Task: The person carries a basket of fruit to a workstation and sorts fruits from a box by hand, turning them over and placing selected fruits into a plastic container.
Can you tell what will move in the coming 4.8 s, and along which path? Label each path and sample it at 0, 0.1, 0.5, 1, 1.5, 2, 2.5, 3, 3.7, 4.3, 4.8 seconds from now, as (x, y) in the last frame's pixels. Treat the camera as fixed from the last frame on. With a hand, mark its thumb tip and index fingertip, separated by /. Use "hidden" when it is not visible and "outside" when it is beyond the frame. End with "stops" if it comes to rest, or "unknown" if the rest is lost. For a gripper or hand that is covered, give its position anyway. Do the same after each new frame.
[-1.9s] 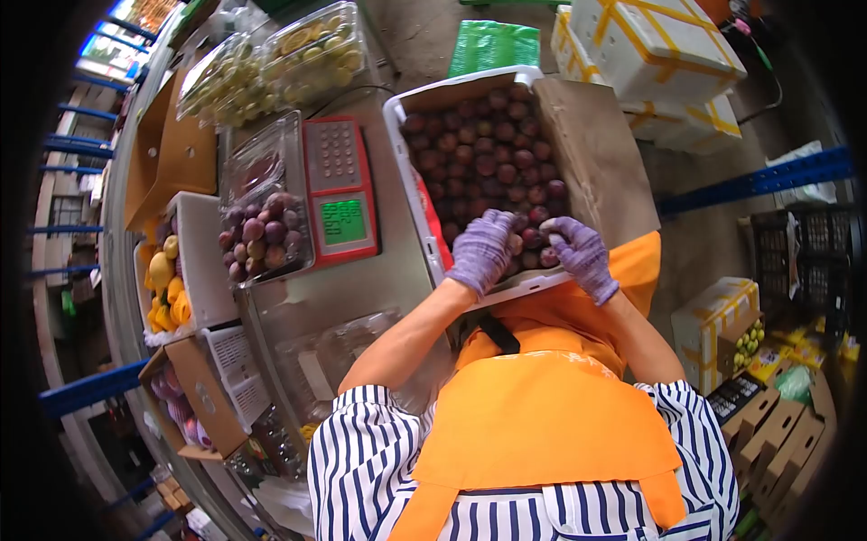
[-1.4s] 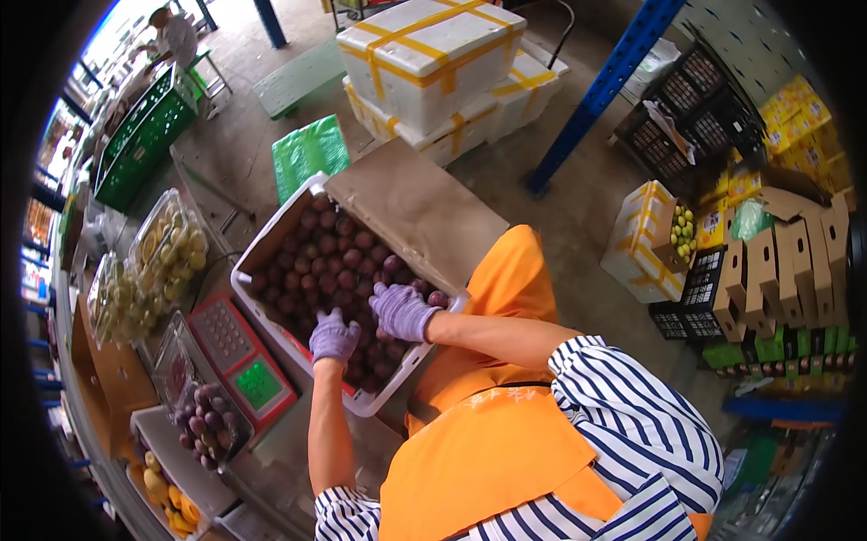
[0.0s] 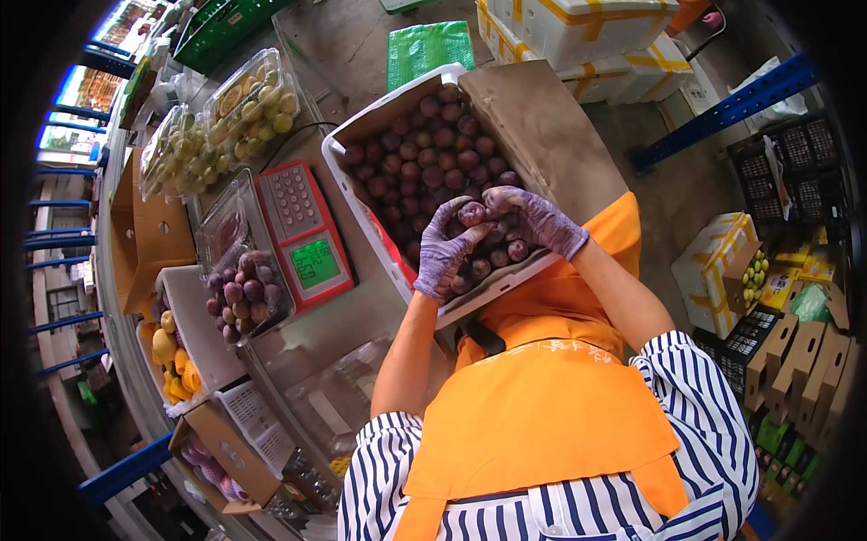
reddish-purple plum: (471, 214) (477, 217) (462, 224) (457, 213) (432, 220) hidden hidden hidden hidden hidden hidden
left hand: (487, 230)/(472, 201) (489, 235)/(474, 204) (451, 211)/(463, 196) (437, 204)/(467, 208) (401, 207)/(435, 212) (228, 264)/(224, 260) (283, 265)/(282, 251) (506, 272)/(502, 261) (240, 278)/(222, 281) (423, 269)/(441, 276) (237, 294)/(215, 288)
right hand: (500, 196)/(492, 205) (496, 205)/(488, 210) (499, 198)/(486, 206) (506, 194)/(489, 205) (495, 203)/(481, 201) (499, 200)/(485, 199) (498, 200)/(484, 200) (490, 248)/(480, 231) (495, 216)/(482, 214) (405, 298)/(367, 269) (517, 229)/(508, 200)

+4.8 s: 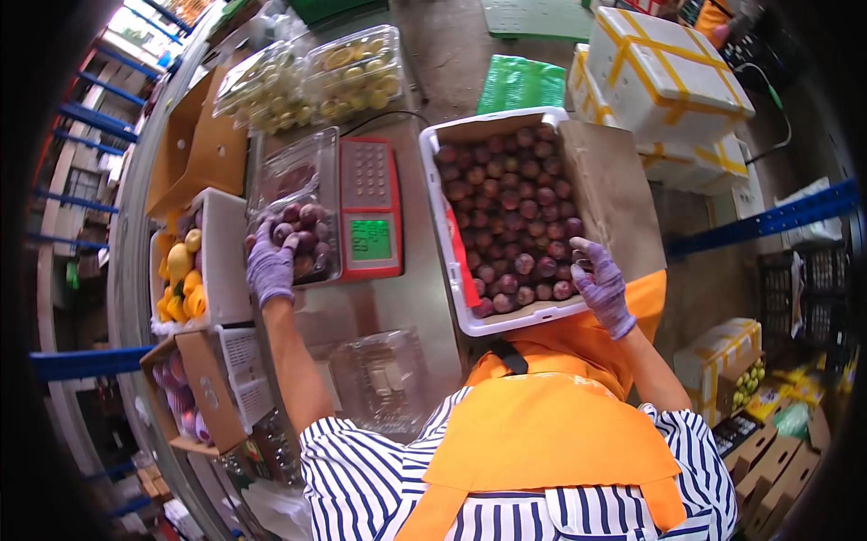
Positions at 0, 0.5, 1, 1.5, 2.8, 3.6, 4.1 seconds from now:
left hand: (290, 238)/(267, 223) (526, 257)/(527, 241) (521, 274)/(523, 254) (538, 289)/(533, 267) (535, 294)/(529, 265) (526, 284)/(525, 269) (536, 293)/(534, 268)
right hand: (576, 268)/(577, 241) (545, 258)/(550, 258) (553, 287)/(558, 289) (551, 284)/(552, 283) (552, 281)/(551, 274) (552, 276)/(555, 274) (547, 282)/(549, 278)

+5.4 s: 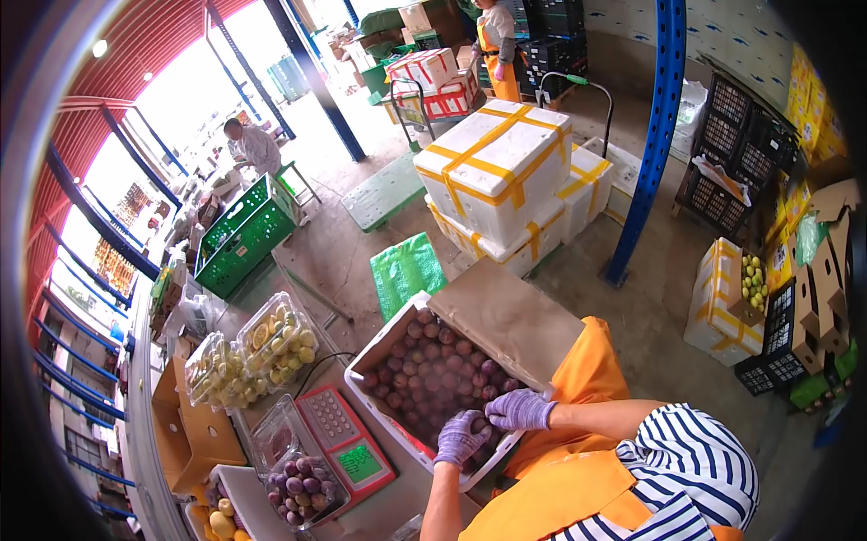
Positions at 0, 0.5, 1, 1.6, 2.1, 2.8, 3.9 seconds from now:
left hand: (490, 430)/(481, 415) (490, 428)/(479, 413) (482, 429)/(476, 415) (487, 429)/(477, 415) (491, 428)/(479, 416) (486, 431)/(481, 414) (634, 312)/(634, 308)
right hand: (491, 420)/(495, 417) (490, 420)/(491, 416) (489, 418)/(491, 416) (489, 420)/(491, 417) (490, 419)/(493, 415) (490, 419)/(492, 413) (625, 338)/(618, 337)

